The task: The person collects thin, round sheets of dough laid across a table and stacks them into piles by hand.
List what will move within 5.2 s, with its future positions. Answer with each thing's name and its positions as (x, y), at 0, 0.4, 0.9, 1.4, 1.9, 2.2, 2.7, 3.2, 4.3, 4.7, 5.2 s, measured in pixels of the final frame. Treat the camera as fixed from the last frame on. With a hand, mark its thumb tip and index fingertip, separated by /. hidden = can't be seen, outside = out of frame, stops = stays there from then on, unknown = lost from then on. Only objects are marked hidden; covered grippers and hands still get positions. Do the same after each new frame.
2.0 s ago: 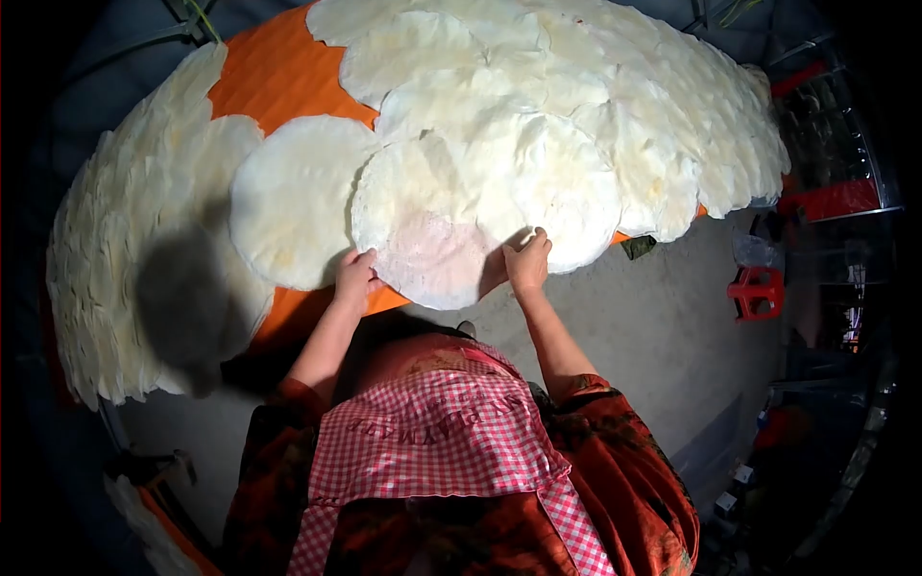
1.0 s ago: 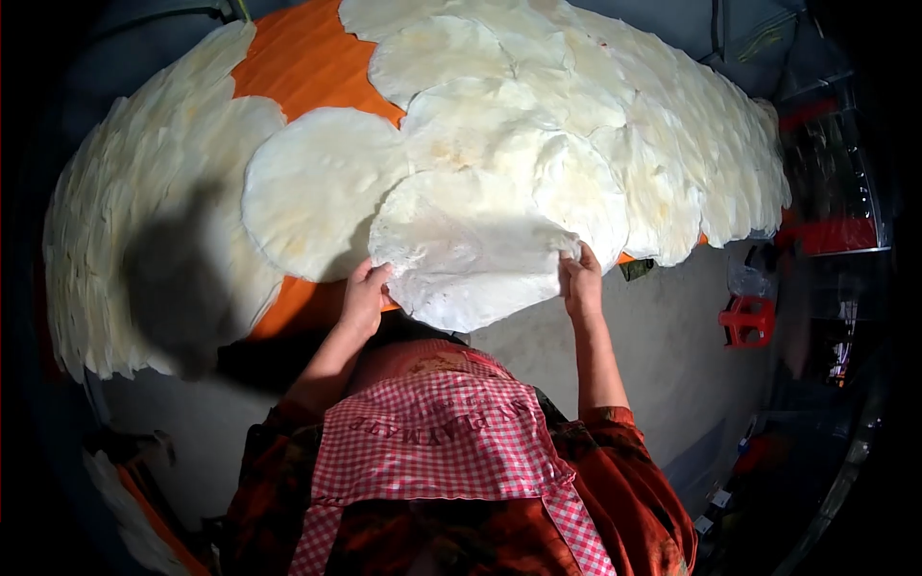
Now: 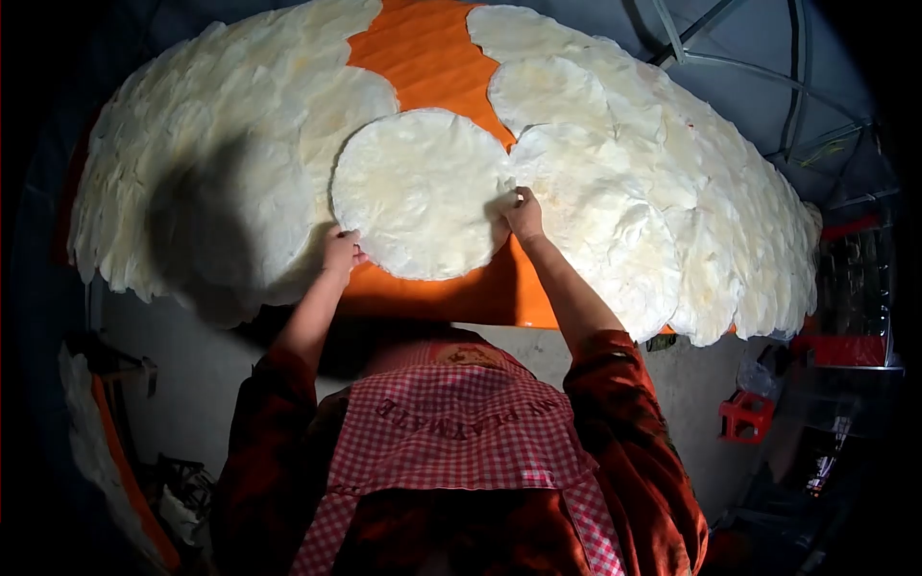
thin round dough sheet: (573, 184) (573, 184) (580, 181) (587, 178) (614, 198) (645, 218) (640, 218) (699, 189) (623, 225) (673, 191) (613, 229)
left hand: (358, 231)/(356, 229) (359, 241)/(338, 224) (375, 266)/(362, 255) (384, 263)/(384, 264) (533, 247)/(546, 257) (594, 260)/(591, 240) (608, 269)/(602, 244) (560, 256)/(560, 249) (590, 268)/(592, 264) (563, 238)/(565, 241) (561, 258)/(560, 246)
right hand: (503, 205)/(512, 189) (512, 211)/(528, 205) (487, 235)/(488, 237) (541, 228)/(549, 226) (657, 212)/(655, 214) (661, 257)/(673, 245) (613, 274)/(619, 247) (739, 167)/(736, 168) (595, 282)/(598, 257) (724, 195)/(724, 179) (665, 241)/(666, 230)

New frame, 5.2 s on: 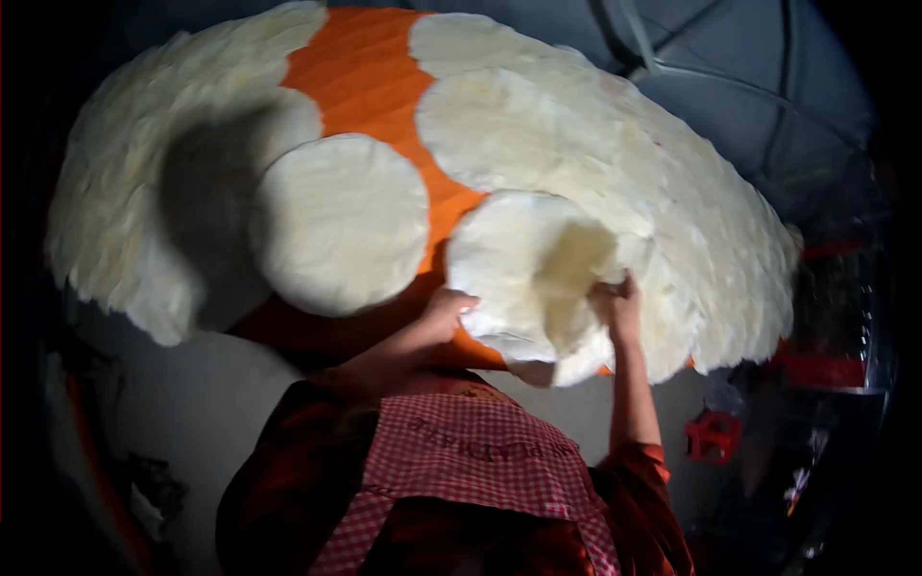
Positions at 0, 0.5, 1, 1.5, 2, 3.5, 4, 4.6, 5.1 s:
thin round dough sheet: (533, 274) (335, 179) (334, 222) (340, 219) (394, 234) stops
thin round dough sheet: (487, 127) (487, 127) (487, 127) (487, 127) (500, 132) (580, 154) (550, 280) (557, 286) (706, 307)
left hand: (472, 303)/(474, 289) (258, 229)/(251, 213) (277, 275)/(273, 279) (289, 284)/(271, 273) (316, 316)/(293, 306) (480, 185)/(517, 204) (480, 237)/(505, 251) (494, 253)/(498, 256) (442, 224)/(447, 226)
right hand: (600, 286)/(603, 273) (441, 192)/(442, 182) (417, 227)/(432, 219) (406, 229)/(404, 225) (532, 188)/(544, 189) (632, 231)/(616, 216) (508, 290)/(527, 270) (530, 276)/(531, 272) (746, 285)/(737, 283)

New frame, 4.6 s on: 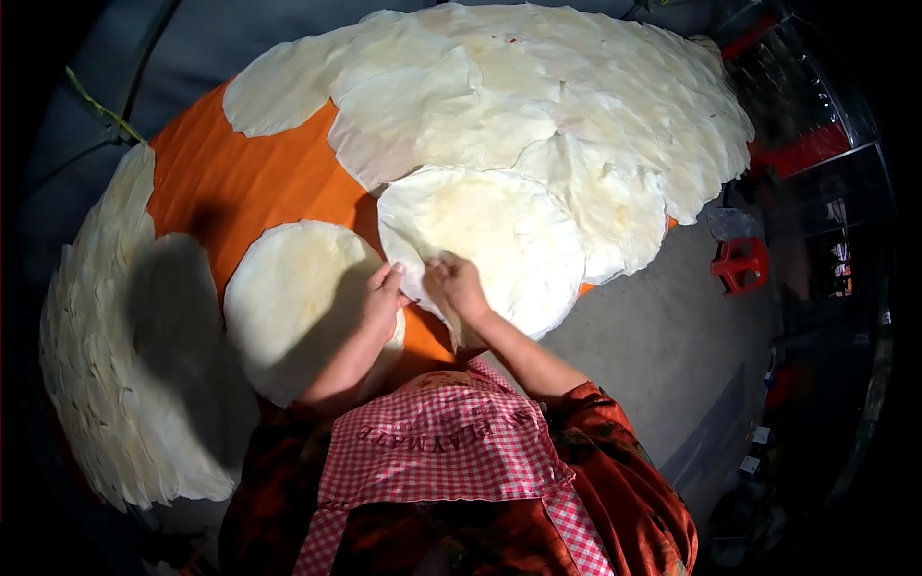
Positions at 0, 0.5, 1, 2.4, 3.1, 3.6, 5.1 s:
thin round dough sheet: (478, 248) (641, 177) (445, 248) (313, 320) (310, 316) (312, 312) (300, 313)
thin round dough sheet: (282, 86) (282, 86) (282, 86) (282, 86) (282, 86) (282, 86) (405, 240)
left hand: (390, 266)/(398, 263) (332, 271)/(340, 268) (377, 293)/(386, 283) (283, 390)/(268, 380) (274, 394)/(257, 393) (288, 393)/(263, 391) (333, 258)/(351, 237)
right hand: (437, 264)/(439, 257) (672, 127)/(662, 129) (382, 290)/(388, 272) (357, 277)/(366, 269) (351, 257)/(347, 245) (359, 248)/(362, 235) (399, 252)/(377, 228)

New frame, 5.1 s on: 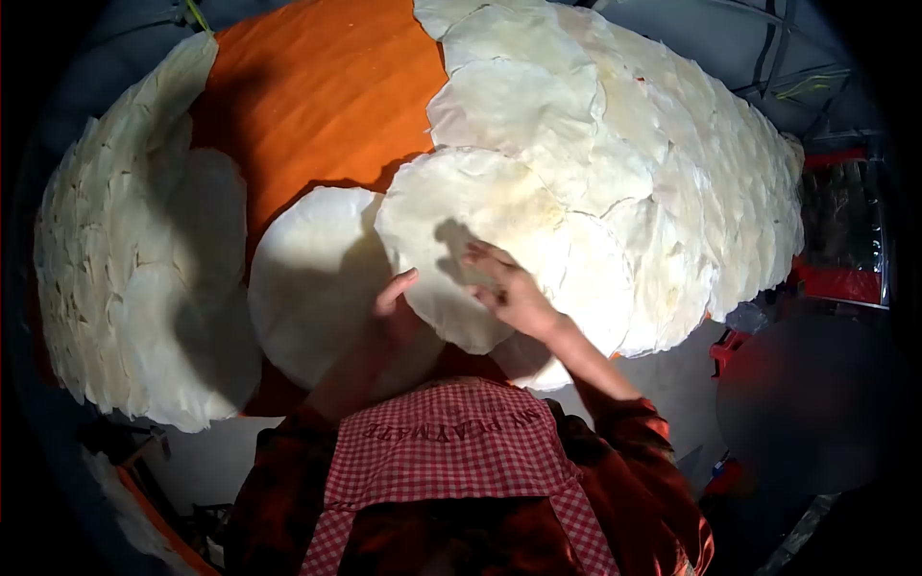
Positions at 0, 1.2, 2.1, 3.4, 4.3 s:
thin round dough sheet: (468, 245) (505, 292) (668, 290) (581, 247) (576, 282)
left hand: (413, 274)/(436, 252) (438, 306)/(444, 301) (411, 310)/(411, 309) (515, 345)/(520, 337) (515, 303)/(508, 310)
right hand: (485, 291)/(472, 257) (466, 306)/(464, 310) (693, 238)/(689, 232) (660, 291)/(655, 284) (633, 287)/(636, 288)

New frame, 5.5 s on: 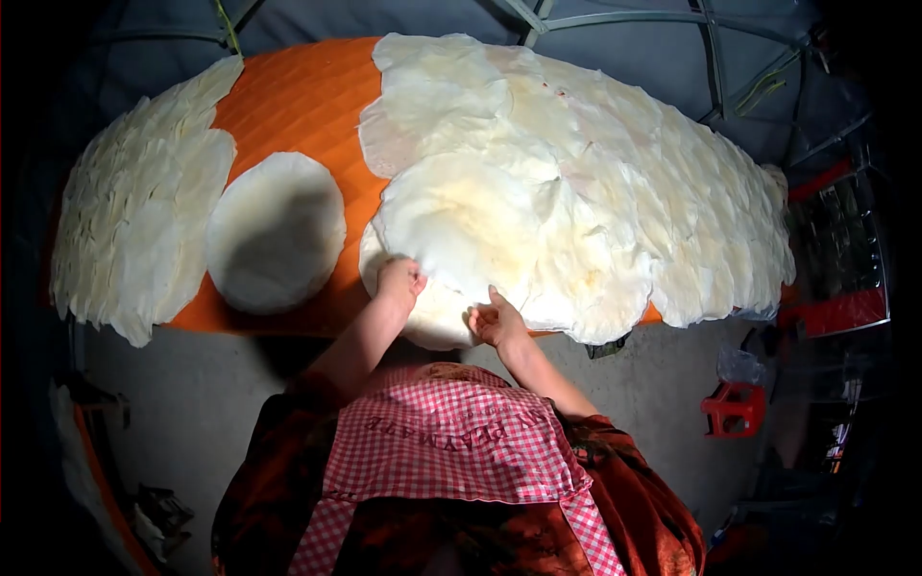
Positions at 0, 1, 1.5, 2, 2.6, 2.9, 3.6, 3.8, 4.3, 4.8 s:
thin round dough sheet: (458, 230) (504, 228) (289, 168) (279, 229) (279, 232) (275, 233) (275, 227) (274, 226) (279, 233) (279, 233)
left hand: (413, 264)/(405, 258) (427, 273)/(433, 266) (176, 226)/(168, 206) (220, 293)/(212, 288) (236, 298)/(231, 296) (235, 294)/(235, 297) (233, 281)/(234, 283) (236, 277)/(236, 279) (224, 298)/(218, 294) (223, 249)/(217, 227)
right hand: (494, 284)/(485, 289) (492, 177)/(487, 155) (252, 132)/(256, 107) (312, 226)/(311, 228) (316, 244)/(318, 249) (295, 263)/(296, 240) (263, 297)/(256, 274) (251, 296)/(248, 270) (247, 303)/(242, 284) (259, 306)/(248, 288)

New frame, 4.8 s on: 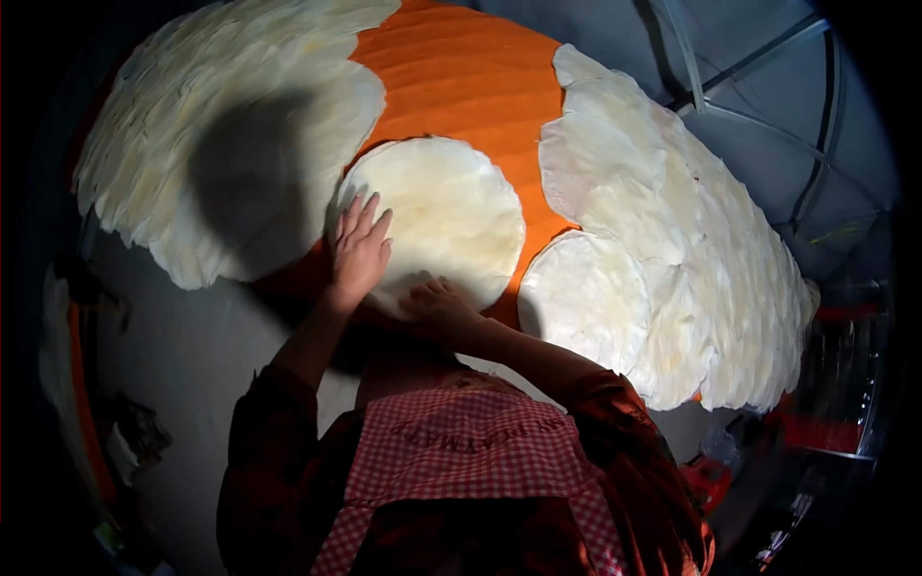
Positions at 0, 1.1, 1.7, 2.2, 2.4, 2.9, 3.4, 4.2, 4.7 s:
thin round dough sheet: (591, 173) (595, 173) (656, 232) (625, 303) (606, 317) (600, 325) (602, 328) (620, 282) (651, 269)
left hand: (385, 242)/(385, 213) (377, 240)/(372, 211) (542, 336)/(537, 332) (541, 358)/(531, 351) (546, 383)/(542, 378) (565, 390)/(565, 386) (571, 386)/(571, 382) (566, 372)/(553, 353) (557, 370)/(552, 373)
right hand: (417, 324)/(408, 299) (599, 200)/(606, 193) (689, 267)/(684, 262) (626, 363)/(616, 357) (588, 395)/(592, 383) (602, 375)/(601, 360) (592, 381)/(590, 369) (657, 298)/(658, 296) (643, 339)/(643, 323)

